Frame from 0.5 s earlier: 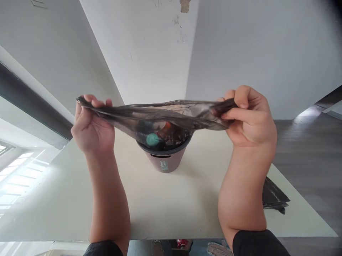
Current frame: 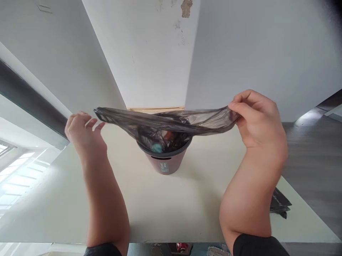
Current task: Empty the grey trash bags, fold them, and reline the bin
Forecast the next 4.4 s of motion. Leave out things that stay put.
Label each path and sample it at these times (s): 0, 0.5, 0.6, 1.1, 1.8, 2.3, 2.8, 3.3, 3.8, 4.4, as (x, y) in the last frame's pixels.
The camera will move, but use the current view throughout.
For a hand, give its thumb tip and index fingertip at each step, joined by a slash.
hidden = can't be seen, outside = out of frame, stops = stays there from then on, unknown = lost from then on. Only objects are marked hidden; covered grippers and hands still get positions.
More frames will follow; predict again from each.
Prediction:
grey trash bag filled with rubbish: (165, 128) (165, 133) (166, 133) (167, 130) (170, 131) (170, 132) (169, 129) (168, 137) (165, 135) (165, 132)
left hand: (89, 117)/(85, 118) (132, 148)/(132, 145) (136, 146)/(137, 142) (134, 128)/(135, 122) (149, 112)/(157, 114) (172, 126)/(168, 124) (172, 123)/(168, 125) (171, 126)/(168, 140) (166, 120)/(164, 133) (143, 117)/(144, 115)
right hand: (229, 106)/(235, 107) (196, 130)/(189, 110) (194, 130)/(185, 115) (201, 100)/(195, 115) (191, 110)/(178, 113) (177, 108)/(185, 111) (163, 131)/(168, 133) (175, 127)/(176, 131) (165, 132)/(165, 137) (180, 123)/(186, 133)

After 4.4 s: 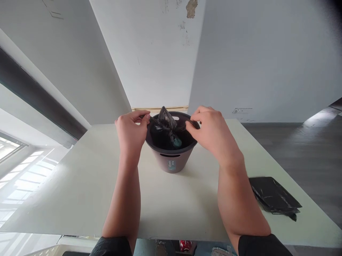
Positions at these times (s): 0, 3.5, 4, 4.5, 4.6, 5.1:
grey trash bag filled with rubbish: (170, 132) (200, 157) stops
empty grey trash bag: (274, 196) hidden (246, 181) (256, 170) (251, 154) (178, 124)

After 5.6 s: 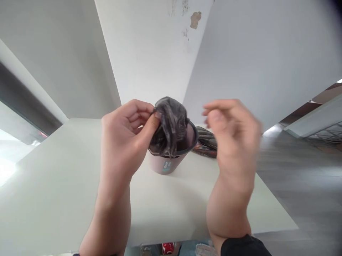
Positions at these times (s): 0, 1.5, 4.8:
empty grey trash bag: (169, 127) (207, 142) outside
left hand: (162, 113)/(162, 115) (172, 146)/(189, 138) unknown

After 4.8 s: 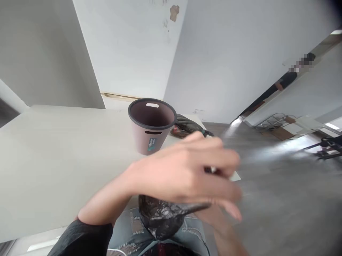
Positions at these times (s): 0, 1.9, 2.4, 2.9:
empty grey trash bag: (165, 215) (170, 123) (159, 114) (161, 125)
left hand: (236, 212)/(225, 198) (191, 201)/(190, 206) (161, 164)/(172, 144) (146, 114)/(145, 120)

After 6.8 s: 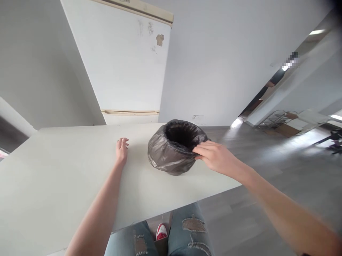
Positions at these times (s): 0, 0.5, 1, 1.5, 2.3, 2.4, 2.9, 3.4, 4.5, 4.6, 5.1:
grey trash bag filled with rubbish: (197, 138) (197, 138) (197, 138) (179, 135) (144, 147) (146, 151) (147, 151) (148, 152) (153, 146) stops
empty grey trash bag: (175, 146) (219, 149) (221, 148) (221, 148) (221, 148) (221, 148) (207, 135) (192, 123) stops
small mauve bin with dark rim: (174, 148) (217, 151) (218, 150) (218, 150) (218, 150) (218, 150) (205, 137) (190, 125) stops
left hand: (124, 140)/(129, 141) (125, 140)/(129, 143) (127, 139)/(128, 149) (133, 141)/(126, 150) (131, 138)/(132, 135) (131, 138)/(133, 136) (131, 139)/(134, 137) (131, 139)/(133, 138) (135, 145)/(134, 145) (131, 143)/(131, 143) (139, 146)/(139, 146)
right hand: (197, 153)/(197, 157) (236, 155)/(230, 153) (217, 176)/(210, 175) (180, 136)/(184, 127) (154, 150)/(151, 142) (177, 153)/(172, 147) (201, 136)/(203, 132) (179, 133)/(180, 131) (165, 148)/(167, 151) (166, 147)/(168, 150) (159, 152)/(159, 149)

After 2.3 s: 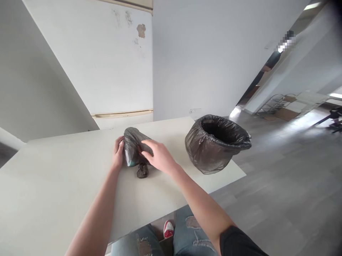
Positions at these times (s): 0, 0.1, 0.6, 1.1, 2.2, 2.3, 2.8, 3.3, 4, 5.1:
grey trash bag filled with rubbish: (137, 149) (141, 152) (142, 153) (143, 153) (147, 150) (144, 148) (145, 149) (145, 150) (150, 148) (148, 149)
empty grey trash bag: (215, 142) (215, 142) (202, 129) (186, 119) stops
small mauve bin with dark rim: (212, 144) (212, 144) (201, 132) (185, 121) stops
left hand: (122, 142)/(124, 137) (123, 141)/(125, 138) (123, 142)/(127, 140) (123, 142)/(126, 141) (126, 149)/(127, 148) (122, 147)/(123, 147) (131, 149)/(132, 149) (122, 145)/(123, 148) (138, 152)/(135, 149) (130, 149)/(124, 142)
right hand: (146, 152)/(142, 144) (169, 153)/(163, 147) (195, 131)/(198, 126) (172, 130)/(173, 129) (160, 148)/(162, 151) (161, 147)/(163, 150) (154, 153)/(153, 149) (159, 144)/(159, 147) (157, 145)/(156, 147) (164, 143)/(162, 143)

